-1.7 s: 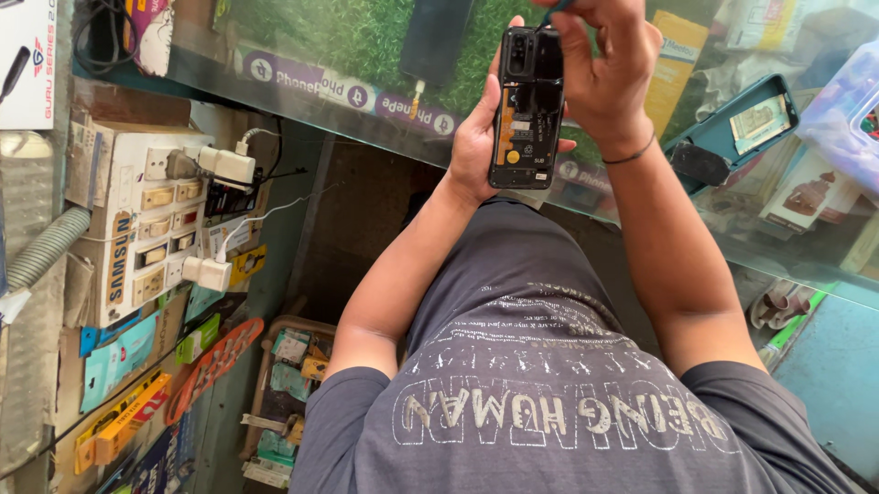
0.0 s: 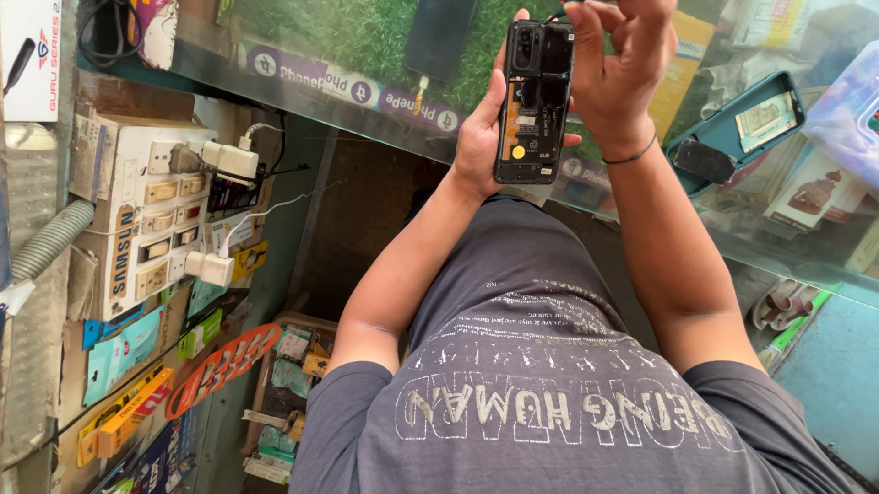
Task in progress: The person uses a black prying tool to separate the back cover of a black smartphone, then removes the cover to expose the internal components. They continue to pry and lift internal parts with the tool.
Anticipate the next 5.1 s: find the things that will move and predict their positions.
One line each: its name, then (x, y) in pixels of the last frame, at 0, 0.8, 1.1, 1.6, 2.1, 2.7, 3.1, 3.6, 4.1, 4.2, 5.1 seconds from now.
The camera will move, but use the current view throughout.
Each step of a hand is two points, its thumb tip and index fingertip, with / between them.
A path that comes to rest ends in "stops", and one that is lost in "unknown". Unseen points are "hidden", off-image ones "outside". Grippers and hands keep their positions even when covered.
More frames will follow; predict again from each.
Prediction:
teal precision screwdriver: (563, 11) (649, 39) (674, 47) (628, 26) (588, 15) (588, 17) (543, 15) hidden hidden hidden (662, 38)
left hand: (489, 68)/(520, 24) (488, 68)/(514, 19) (474, 73)/(493, 20) (482, 69)/(503, 18) (493, 71)/(515, 24) (498, 72)/(520, 23) (500, 72)/(526, 23) (503, 68)/(532, 23) (505, 66)/(532, 20) (505, 68)/(532, 21) (471, 74)/(483, 21)

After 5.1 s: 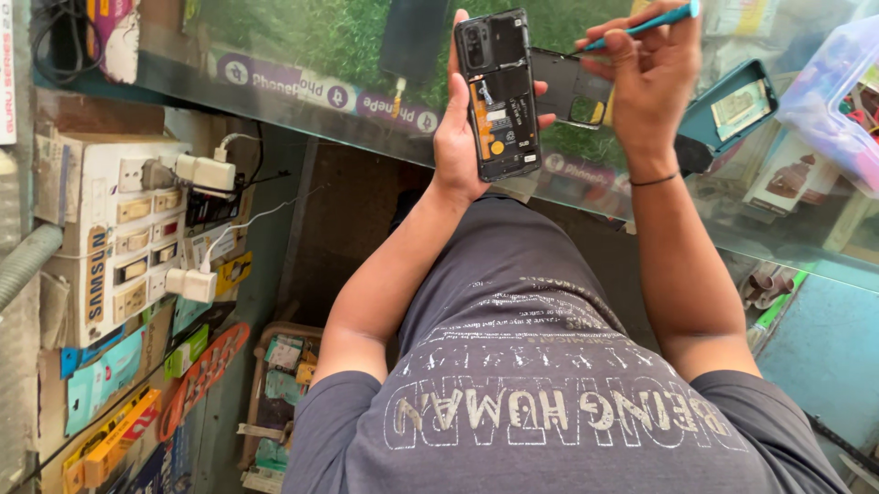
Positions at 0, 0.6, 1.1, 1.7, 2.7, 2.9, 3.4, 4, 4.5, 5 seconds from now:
black smartphone with exposed internals: (499, 95) (501, 95) (502, 96) (511, 95) (514, 97) (515, 97) (518, 99) (510, 98) (502, 96) (500, 96)
teal precision screwdriver: (637, 29) (630, 36) (677, 20) (531, 48) (501, 55) (496, 54) (502, 45) (497, 45) (486, 51) (480, 40)
left hand: (449, 73)/(458, 19) (452, 74)/(461, 19) (455, 65)/(492, 30) (462, 66)/(477, 25) (466, 61)/(483, 14) (467, 61)/(485, 12) (469, 60)/(503, 20) (468, 57)/(511, 31) (461, 55)/(512, 35) (458, 49)/(511, 36)
right hand: (609, 9)/outside (608, 13)/(629, 19) (659, 11)/outside (506, 55)/(563, 22) (482, 58)/(511, 32) (495, 55)/(499, 25) (476, 52)/(511, 12) (471, 49)/(506, 17) (480, 70)/(490, 28) (455, 67)/(480, 5)

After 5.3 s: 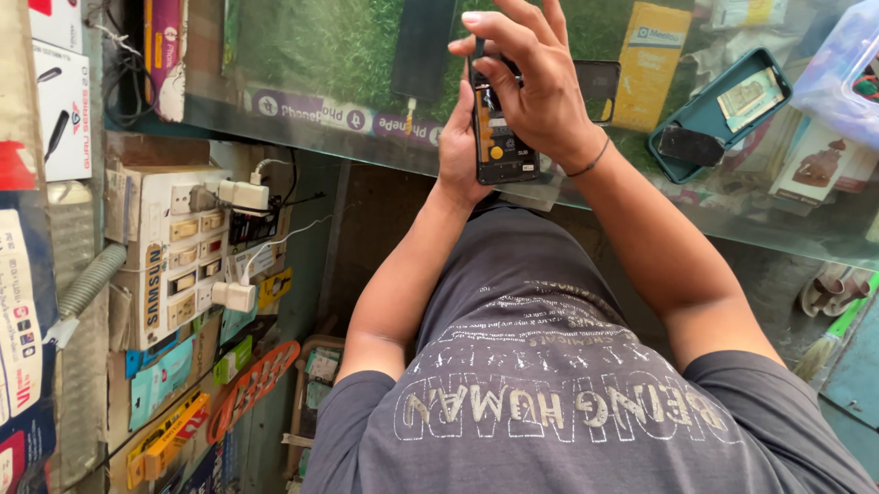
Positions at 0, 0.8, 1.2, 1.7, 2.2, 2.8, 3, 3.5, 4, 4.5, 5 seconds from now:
teal precision screwdriver: (478, 49) (474, 46) (480, 38) (475, 35) (477, 39) (515, 24) (490, 50) (472, 72) (464, 77) (513, 30) (581, 21)
left hand: (461, 71)/(505, 45) (464, 62)/(513, 46) (462, 64)/(508, 37) (464, 64)/(513, 42) (464, 63)/(511, 40) (464, 70)/(490, 27) (465, 69)/(503, 36) (470, 59)/(515, 51) (473, 52)/(536, 39) (466, 54)/(508, 17) (463, 69)/(483, 21)
right hand: (478, 59)/(474, 20) (456, 76)/(473, 13) (472, 50)/(480, 1) (474, 49)/(470, 15) (477, 44)/(470, 2) (493, 47)/outside (490, 72)/(482, 15) (484, 74)/(437, 36) (490, 76)/(438, 42) (521, 72)/(515, 48) (579, 63)/(563, 17)

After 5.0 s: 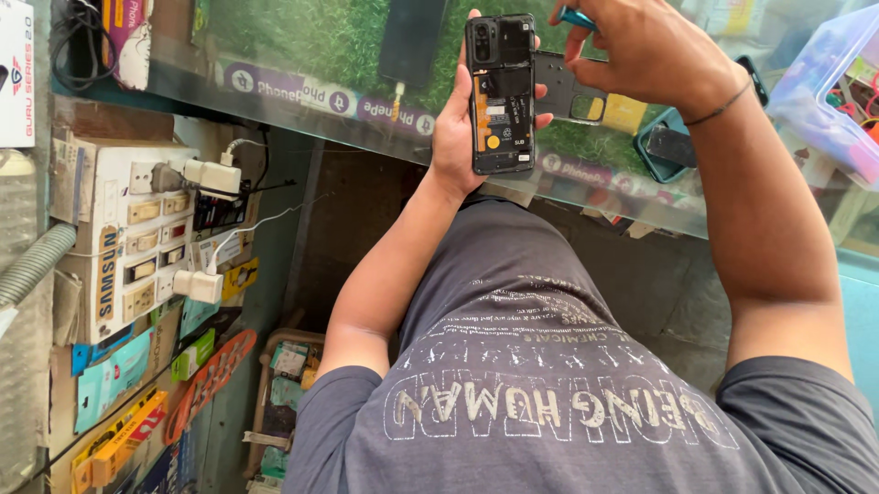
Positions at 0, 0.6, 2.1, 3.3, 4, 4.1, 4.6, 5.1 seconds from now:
teal precision screwdriver: (578, 19) (559, 42) (520, 45) (532, 31) (536, 31) (539, 29) (535, 30) (546, 26)
left hand: (457, 59)/(479, 10) (456, 59)/(478, 12) (462, 58)/(484, 11) (463, 61)/(482, 12) (462, 63)/(483, 16) (461, 61)/(484, 14) (464, 59)/(490, 11) (464, 59)/(511, 26)
right hand: (573, 62)/(561, 13) (537, 39)/(587, 2) (503, 74)/(532, 25) (505, 55)/outside (508, 38)/outside (523, 41)/outside (509, 49)/(564, 1) (533, 37)/outside

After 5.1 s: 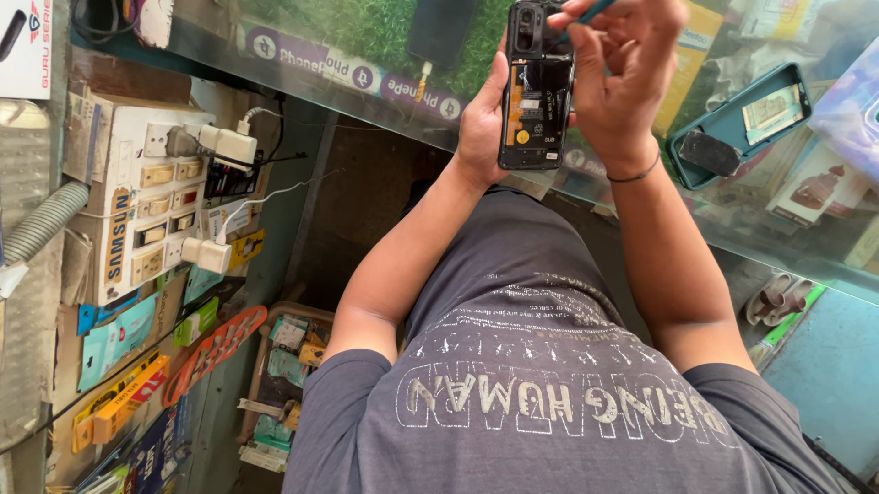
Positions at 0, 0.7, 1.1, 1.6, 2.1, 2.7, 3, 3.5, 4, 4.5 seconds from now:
black smartphone with exposed internals: (537, 85) (539, 86) (541, 86) (541, 88) (544, 88) (536, 89) (529, 90) (511, 96) stops
teal precision screwdriver: (589, 15) (555, 36) (552, 33) (549, 39) (577, 21) (527, 49) (505, 67) (505, 51) outside (622, 13)
left hand: (498, 43)/(550, 12) (500, 45)/(552, 17) (503, 47)/(545, 12) (505, 49)/(542, 7) (508, 52)/(542, 8) (504, 43)/(551, 15) (496, 56)/(541, 43) (474, 62)/(519, 43) (474, 59)/(530, 37) (473, 58)/(533, 44)
right hand: (574, 26)/outside (557, 57)/outside (552, 65)/(565, 12) (553, 62)/(564, 8) (558, 57)/(573, 34) (548, 65)/(526, 8) (535, 73)/(492, 20) (516, 71)/(511, 36) outside (588, 27)/outside

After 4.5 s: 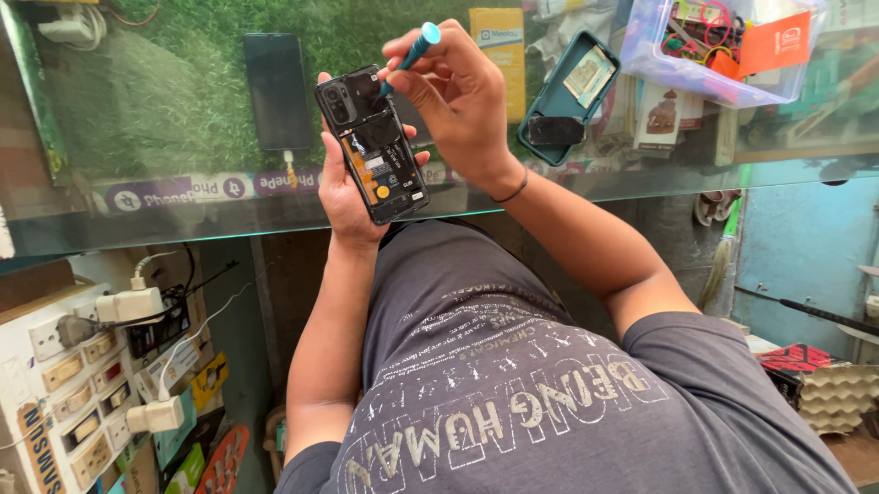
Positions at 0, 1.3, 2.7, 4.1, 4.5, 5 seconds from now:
black smartphone with exposed internals: (372, 144) (374, 140) (377, 139) (388, 131) stops
teal precision screwdriver: (411, 58) (425, 35) (439, 19) (399, 80) (386, 79) (382, 70)
left hand: (321, 134)/(368, 100) (322, 131)/(355, 90) (321, 126)/(365, 82) (334, 117)/(338, 68) (335, 115)/(338, 63) (335, 119)/(340, 70)
right hand: (390, 79)/(397, 47) (422, 37)/outside (419, 37)/outside (384, 97)/(417, 56) (366, 92)/(396, 45) (376, 94)/(390, 49)

